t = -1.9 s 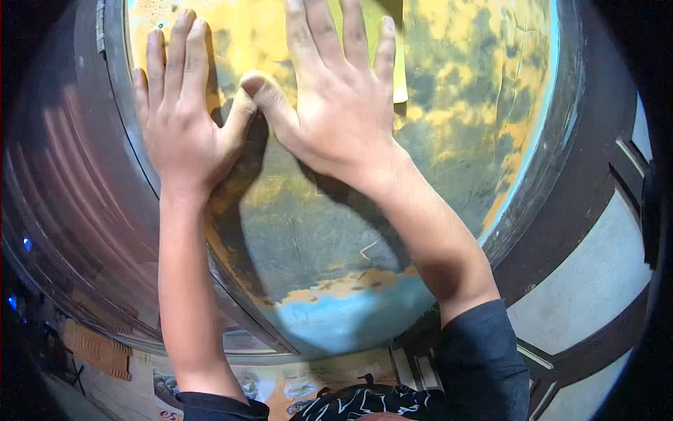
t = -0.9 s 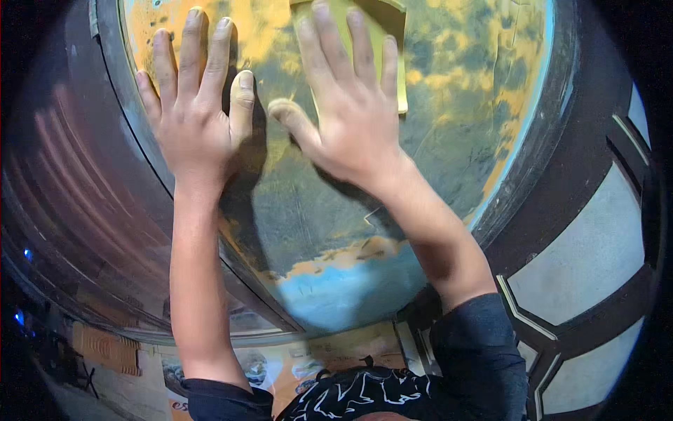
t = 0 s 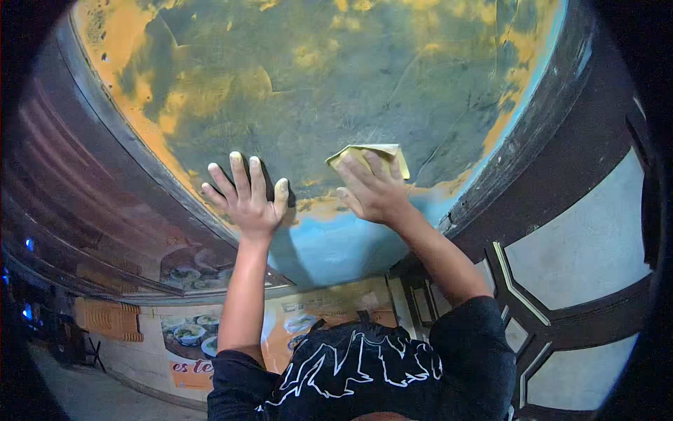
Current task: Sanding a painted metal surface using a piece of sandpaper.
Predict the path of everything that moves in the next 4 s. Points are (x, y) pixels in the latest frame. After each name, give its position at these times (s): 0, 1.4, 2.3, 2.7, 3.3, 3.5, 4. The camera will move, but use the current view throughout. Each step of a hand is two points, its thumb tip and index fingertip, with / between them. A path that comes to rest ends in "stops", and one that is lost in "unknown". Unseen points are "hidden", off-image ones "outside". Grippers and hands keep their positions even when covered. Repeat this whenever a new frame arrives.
folded yellow sandpaper: (370, 165) (403, 207) (426, 214) (426, 212) (427, 208) (434, 193) (426, 213)
left hand: (283, 178)/(253, 152) (348, 231)/(313, 207) (387, 220)/(385, 194) stops
right hand: (344, 193)/(338, 164) (384, 226)/(388, 202) (406, 221)/(417, 202) (407, 221)/(417, 201) (409, 220)/(420, 201) (414, 209)/(428, 188) (411, 222)/(420, 203)

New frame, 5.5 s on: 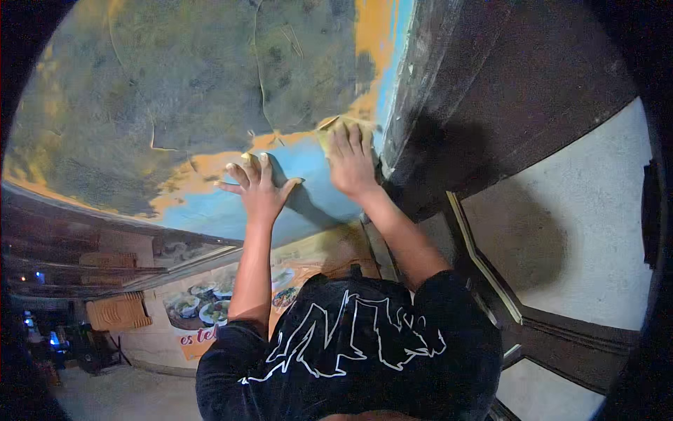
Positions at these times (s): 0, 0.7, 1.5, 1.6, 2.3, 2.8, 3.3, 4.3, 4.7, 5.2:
folded yellow sandpaper: (346, 138) (342, 140) (339, 163) (341, 150) (356, 150) (357, 149) (347, 152) (351, 138) (347, 140) (345, 159)
left hand: (298, 180)/(262, 152) (297, 180)/(265, 152) (301, 179)/(270, 149) (299, 181)/(266, 151) (299, 179)/(265, 151) (299, 179)/(267, 152) (300, 180)/(269, 152) (296, 183)/(273, 155) (296, 183)/(275, 155) (286, 191)/(256, 162)
right hand: (327, 159)/(324, 135) (326, 160)/(323, 135) (330, 177)/(322, 156) (331, 173)/(323, 150) (339, 165)/(344, 139) (332, 168)/(343, 141) (329, 168)/(339, 142) (324, 164)/(334, 136) (321, 164)/(331, 138) (327, 173)/(332, 147)

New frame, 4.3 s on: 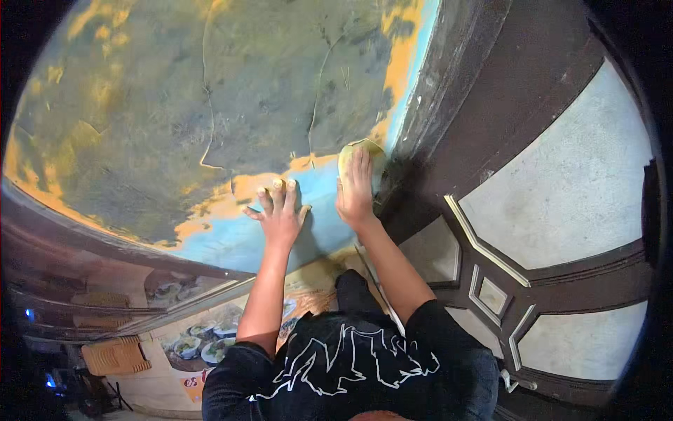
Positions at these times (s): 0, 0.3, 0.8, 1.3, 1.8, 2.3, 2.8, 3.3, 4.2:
folded yellow sandpaper: (360, 160) (356, 163) (354, 180) (336, 170) (327, 190) (320, 181) (318, 197) (325, 174) (344, 188)
left hand: (308, 206)/(289, 180) (308, 206)/(291, 180) (303, 214)/(278, 186) (292, 210)/(265, 186) (293, 209)/(268, 184) (292, 210)/(269, 186) (293, 210)/(269, 184) (292, 210)/(266, 186) (311, 198)/(285, 173)
right hand: (337, 186)/(345, 160) (333, 186)/(343, 162) (338, 194)/(342, 170) (318, 195)/(323, 170) (315, 206)/(313, 184) (307, 205)/(303, 182) (311, 214)/(303, 193) (314, 200)/(308, 178) (335, 200)/(334, 177)

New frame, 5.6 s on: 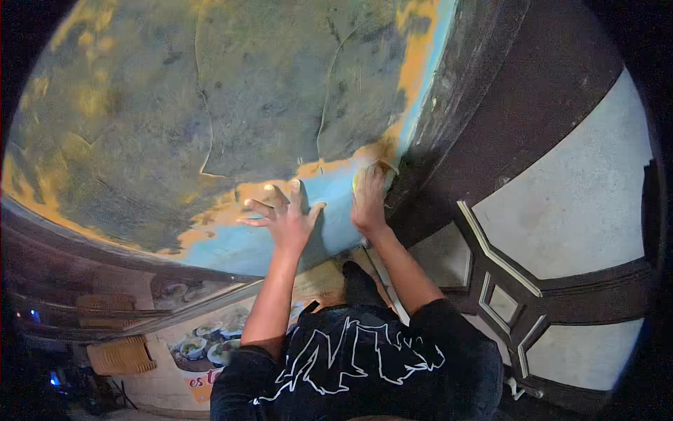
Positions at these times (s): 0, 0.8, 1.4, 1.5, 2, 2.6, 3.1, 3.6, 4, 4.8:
folded yellow sandpaper: (372, 178) (349, 171) (323, 191) (320, 183) (325, 202) (333, 193) (352, 185) (375, 170) (375, 181) (356, 182)
left hand: (320, 205)/(297, 178) (303, 216)/(281, 194) (302, 214)/(281, 191) (302, 215)/(281, 192) (302, 213)/(284, 191) (309, 210)/(284, 184) (312, 211)/(284, 182) (312, 210)/(281, 182) (313, 210)/(284, 181) (300, 216)/(279, 191)
right hand: (353, 192)/(361, 167) (332, 196)/(333, 171) (312, 214)/(304, 190) (309, 213)/(302, 186) (314, 219)/(308, 196) (321, 214)/(315, 190) (342, 202)/(340, 179) (357, 189)/(359, 165) (364, 194)/(365, 169) (341, 200)/(341, 174)

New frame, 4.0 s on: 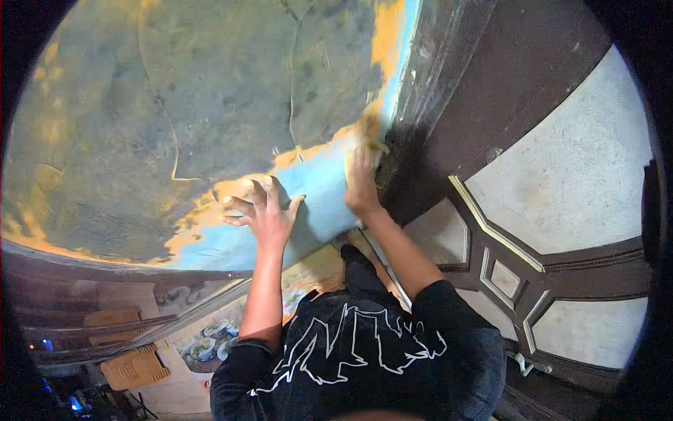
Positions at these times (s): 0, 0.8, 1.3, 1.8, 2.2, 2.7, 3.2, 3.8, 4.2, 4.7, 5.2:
folded yellow sandpaper: (364, 162) (344, 165) (320, 163) (305, 191) (312, 179) (336, 161) (357, 159) (361, 153) (338, 168) (307, 167) (308, 189)
left hand: (303, 197)/(269, 171) (290, 205)/(265, 182) (285, 208)/(262, 184) (285, 204)/(262, 183) (286, 207)/(259, 185) (303, 193)/(268, 168) (310, 189)/(279, 162) (309, 189)/(278, 163) (287, 205)/(254, 186) stops
right hand: (354, 176)/(353, 151) (331, 184)/(327, 158) (311, 193)/(303, 168) (300, 209)/(285, 188) (308, 202)/(293, 179) (326, 186)/(320, 160) (346, 175)/(343, 151) (346, 173)/(347, 147) (330, 184)/(325, 156) (300, 197)/(290, 169) (305, 206)/(291, 185)

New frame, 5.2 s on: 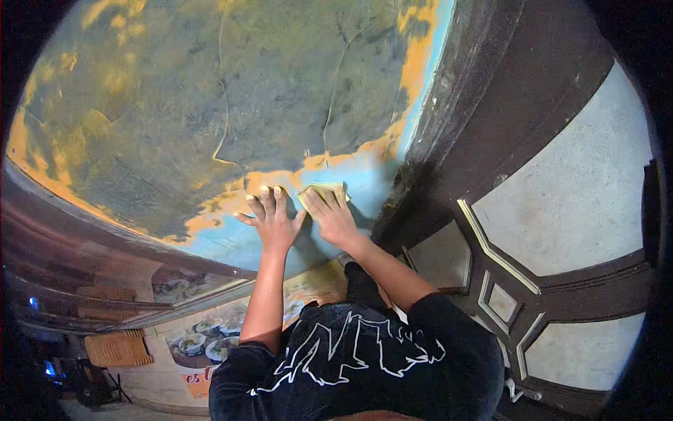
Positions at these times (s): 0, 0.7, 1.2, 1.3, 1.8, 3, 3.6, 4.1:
folded yellow sandpaper: (324, 198) (358, 182) (379, 165) (381, 164) (380, 178) (333, 179) (321, 184) (343, 188)
left hand: (304, 209)/(276, 186) (319, 205)/(292, 178) (318, 205)/(290, 177) (317, 205)/(287, 178) (314, 206)/(291, 178) (305, 212)/(274, 186) (302, 209)/(277, 184) (319, 203)/(285, 175)
right hand: (318, 214)/(308, 192) (349, 199)/(345, 176) (365, 184)/(366, 160) (365, 184)/(367, 160) (369, 190)/(369, 167) (324, 205)/(315, 183) (314, 209)/(303, 186) (333, 207)/(324, 186)

